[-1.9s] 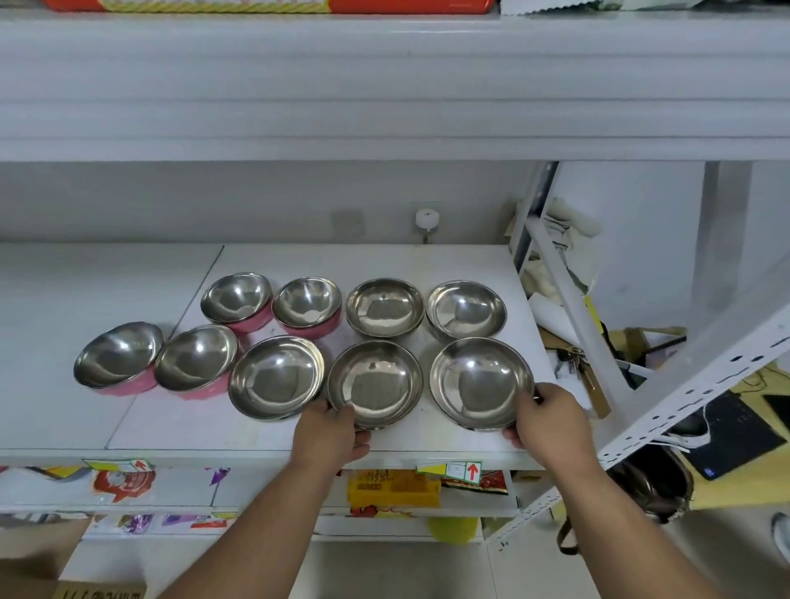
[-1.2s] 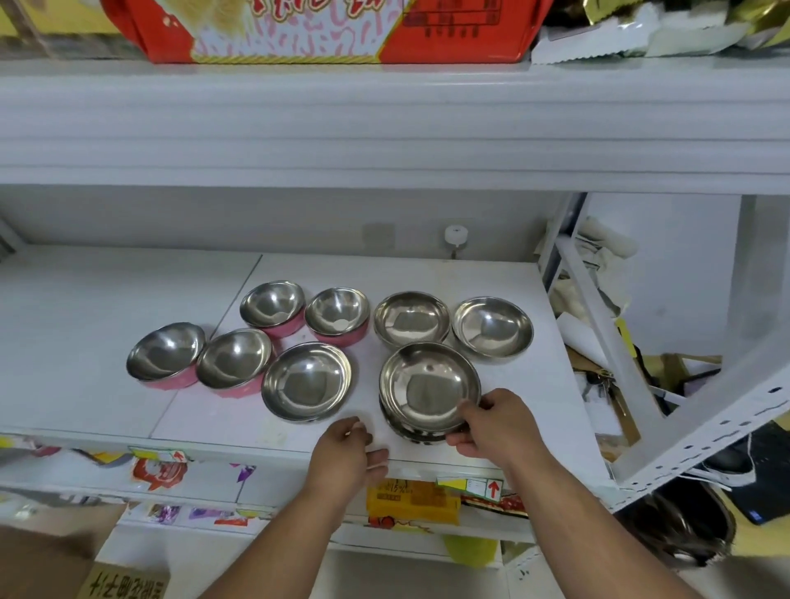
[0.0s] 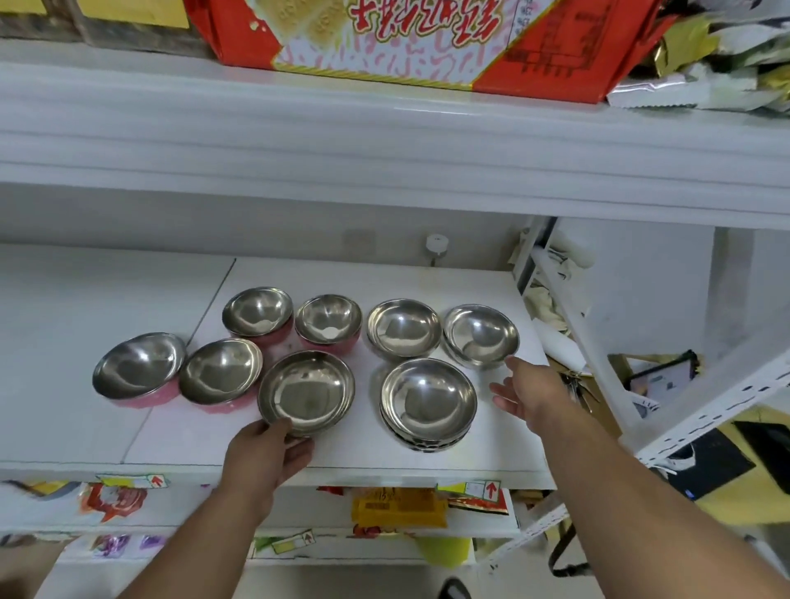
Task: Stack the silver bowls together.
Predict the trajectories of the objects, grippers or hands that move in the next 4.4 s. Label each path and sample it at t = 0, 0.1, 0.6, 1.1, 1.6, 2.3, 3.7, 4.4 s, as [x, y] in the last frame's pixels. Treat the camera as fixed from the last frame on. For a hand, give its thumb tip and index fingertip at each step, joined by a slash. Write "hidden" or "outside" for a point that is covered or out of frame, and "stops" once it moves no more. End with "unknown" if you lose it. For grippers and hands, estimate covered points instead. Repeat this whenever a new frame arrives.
silver steel bowl: [306, 392] [308, 390] [334, 367] [408, 362] [427, 388] [426, 426] stops
silver steel bowl: [480, 335] [480, 336] [490, 328] [535, 317] [499, 345] [433, 378] [430, 407] [430, 407]
silver steel bowl: [404, 329] [404, 329] [404, 329] [404, 329] [404, 329] [404, 329] [409, 323] [430, 312]
left hand: [292, 425]/[297, 423] [294, 422]/[298, 423] [312, 393]/[310, 388] [363, 375]/[370, 368] [385, 390]/[389, 401] [366, 382]/[370, 394] [378, 340]/[387, 333] [371, 318]/[399, 321]
right hand: [506, 361]/[504, 367] [502, 359]/[499, 362] [505, 352]/[495, 361] [561, 356]/[546, 361] [534, 382]/[521, 387] [468, 392]/[468, 409] [451, 331]/[431, 332] [494, 320]/[464, 320]

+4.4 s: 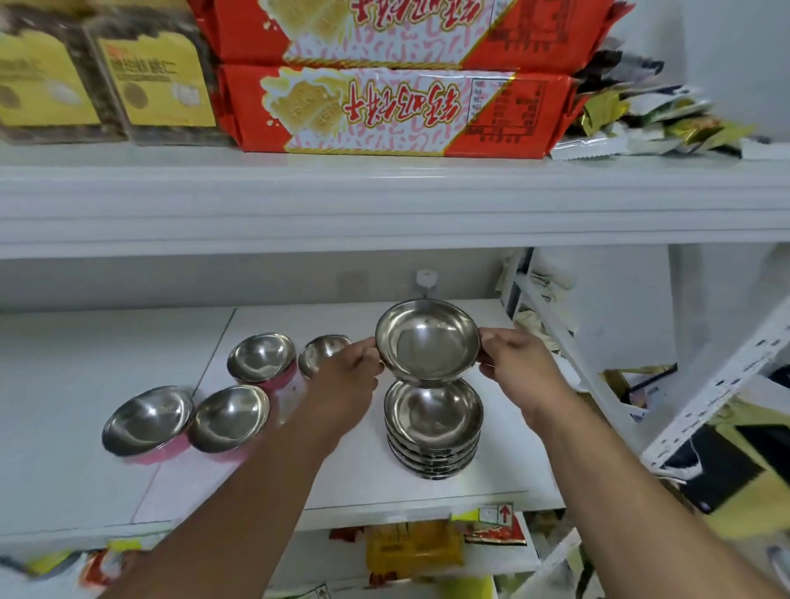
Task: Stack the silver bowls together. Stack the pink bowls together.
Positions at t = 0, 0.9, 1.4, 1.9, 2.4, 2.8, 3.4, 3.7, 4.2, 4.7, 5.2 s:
silver steel bowl: [427, 341] [435, 400] stops
pink bowl with steel lining: [148, 424] [148, 424] [148, 424] [148, 424] [148, 424] [148, 424] [147, 422] [152, 422] [211, 433] [221, 466] [220, 467]
pink bowl with steel lining: [230, 420] [230, 420] [230, 420] [230, 420] [230, 420] [230, 420] [239, 421] [244, 421] [260, 382] [254, 426] [254, 442]
left hand: [373, 351]/[399, 351] [382, 407]/[387, 390] [339, 476]/[324, 431] [276, 568]/[252, 513] [222, 541]/[203, 491] [104, 464]/[107, 438] [113, 437]/[114, 430] [117, 446]/[127, 428] [174, 443]/[186, 427] [185, 441]/[206, 435] [190, 381]/[185, 382]
right hand: [486, 343]/[459, 345] [491, 402]/[479, 407] [356, 511]/[360, 448] [344, 572]/[349, 503] [297, 539]/[313, 474] [241, 459]/[277, 425] [246, 435]/[243, 449] [246, 440]/[237, 447] [252, 399]/[241, 405] [240, 428]/[243, 443] [289, 388]/[298, 398]

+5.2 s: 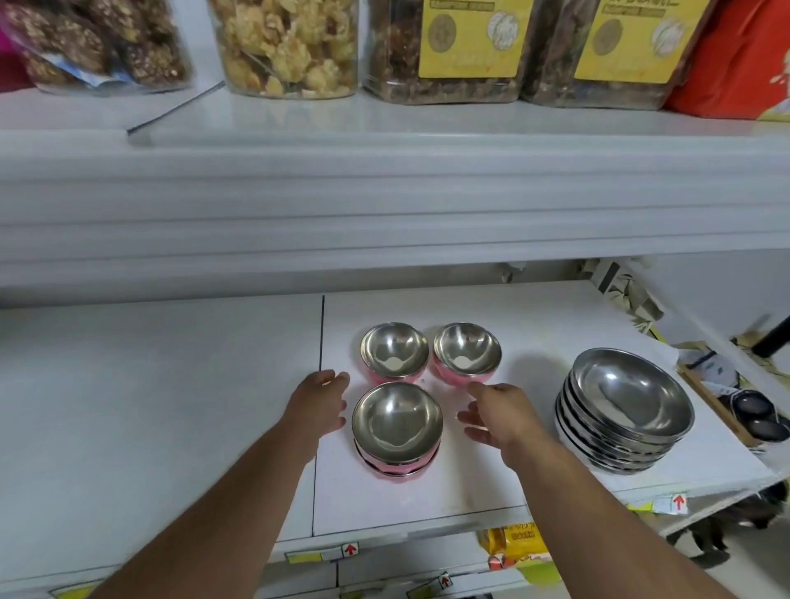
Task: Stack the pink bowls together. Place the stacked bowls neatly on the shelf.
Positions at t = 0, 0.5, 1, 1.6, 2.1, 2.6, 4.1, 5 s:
pink bowl with steel lining: [396, 471] [396, 471] [396, 471] [396, 471] [396, 471] [396, 471] [402, 472] [283, 458]
pink bowl with steel lining: [397, 426] [397, 426] [397, 426] [397, 426] [397, 426] [397, 426] [401, 457] [286, 444]
pink bowl with steel lining: [395, 352] [395, 352] [387, 341] [384, 378] [395, 418] [392, 451] [402, 448] [272, 435]
pink bowl with steel lining: [467, 352] [466, 352] [468, 344] [473, 327] [439, 355] [401, 385] [398, 396] [267, 380]
left hand: [348, 380]/[348, 382] [377, 359]/[380, 362] [366, 360]/[369, 352] [341, 389]/[352, 383] [355, 411]/[363, 411] [333, 411]/[344, 406] [365, 440]/[376, 425] [231, 431]/[253, 414]
right hand: [464, 386]/[467, 394] [481, 366]/[474, 377] [482, 367]/[470, 375] [510, 349]/[493, 359] [481, 372]/[467, 389] [440, 391]/[437, 413] [441, 446]/[424, 451] [314, 428]/[289, 432]

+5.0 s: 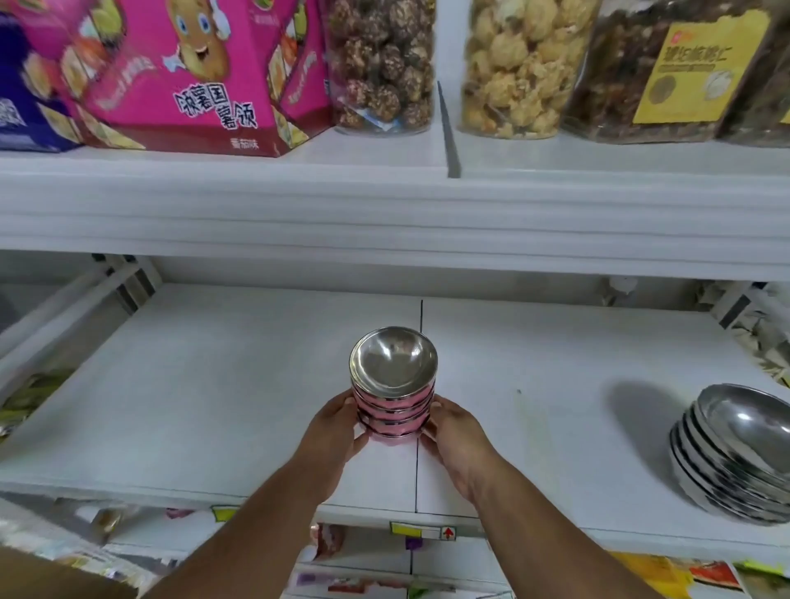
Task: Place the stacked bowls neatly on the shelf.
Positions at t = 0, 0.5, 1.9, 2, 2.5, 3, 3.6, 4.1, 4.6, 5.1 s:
silver steel bowl: [717, 508] [717, 508] [717, 508] [717, 508] [717, 508] [717, 508] [717, 508] [717, 508] [717, 508] [695, 501]
silver steel bowl: [723, 498] [723, 498] [723, 498] [723, 498] [723, 498] [723, 498] [723, 498] [723, 498] [723, 498] [699, 492]
silver steel bowl: [731, 487] [731, 487] [731, 487] [731, 487] [731, 487] [731, 487] [731, 487] [731, 487] [731, 487] [706, 483]
silver steel bowl: [739, 474] [739, 474] [739, 474] [739, 474] [739, 474] [739, 474] [739, 474] [739, 474] [739, 474] [716, 475]
silver steel bowl: [753, 432] [753, 432] [753, 432] [753, 432] [753, 432] [753, 432] [753, 432] [753, 432] [753, 432] [718, 423]
pink bowl with steel lining: [394, 437] [380, 432] [386, 363] stops
pink bowl with steel lining: [394, 426] [382, 422] [385, 350] stops
pink bowl with steel lining: [394, 414] [378, 407] [384, 336] [385, 329] stops
pink bowl with steel lining: [393, 366] [378, 363] [382, 315] [383, 302] stops
left hand: [362, 404]/[380, 393] [341, 407]/[347, 390] [360, 355]/[357, 344] [362, 363]/[353, 351] [395, 423]/[384, 389] [486, 489]/[458, 446] [616, 593]/[571, 524] [737, 565]/[681, 507] [715, 452]/[695, 446] [685, 442]/[694, 437]
right hand: [430, 415]/[408, 414] [419, 416]/[398, 420] [417, 355]/[409, 356] [417, 358]/[405, 357] [427, 413]/[435, 384] [513, 474]/[510, 433] [666, 595]/[655, 536] outside outside [781, 445]/[732, 447]

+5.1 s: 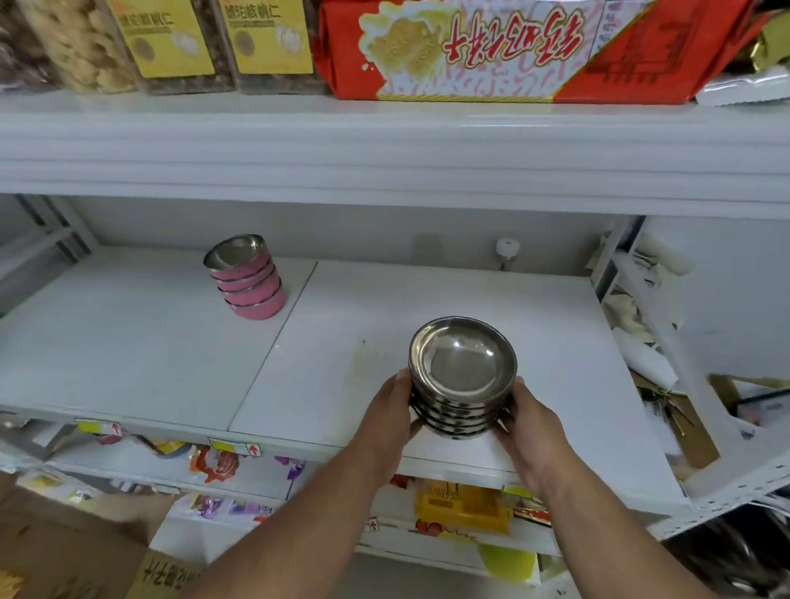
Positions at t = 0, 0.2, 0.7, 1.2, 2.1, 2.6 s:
silver steel bowl: [458, 432] [403, 421] [293, 406] [289, 404] [287, 387] [307, 343]
silver steel bowl: [458, 424] [402, 412] [291, 397] [287, 396] [284, 378] [305, 335]
silver steel bowl: [459, 415] [402, 404] [288, 389] [285, 388] [282, 369] [303, 327]
silver steel bowl: [460, 406] [401, 395] [285, 381] [282, 378] [279, 360] [301, 318]
silver steel bowl: [463, 361] [403, 349] [284, 337] [283, 338] [277, 324] [299, 286]
left hand: [406, 371]/[430, 370] [343, 361]/[368, 358] [223, 349]/[252, 347] [226, 349]/[251, 349] [231, 366]/[247, 349] [262, 327]/[274, 311]
right hand: [512, 381]/[491, 385] [452, 369]/[435, 374] [318, 355]/[314, 361] [311, 357]/[306, 364] [297, 373]/[279, 358] [319, 330]/[314, 337]

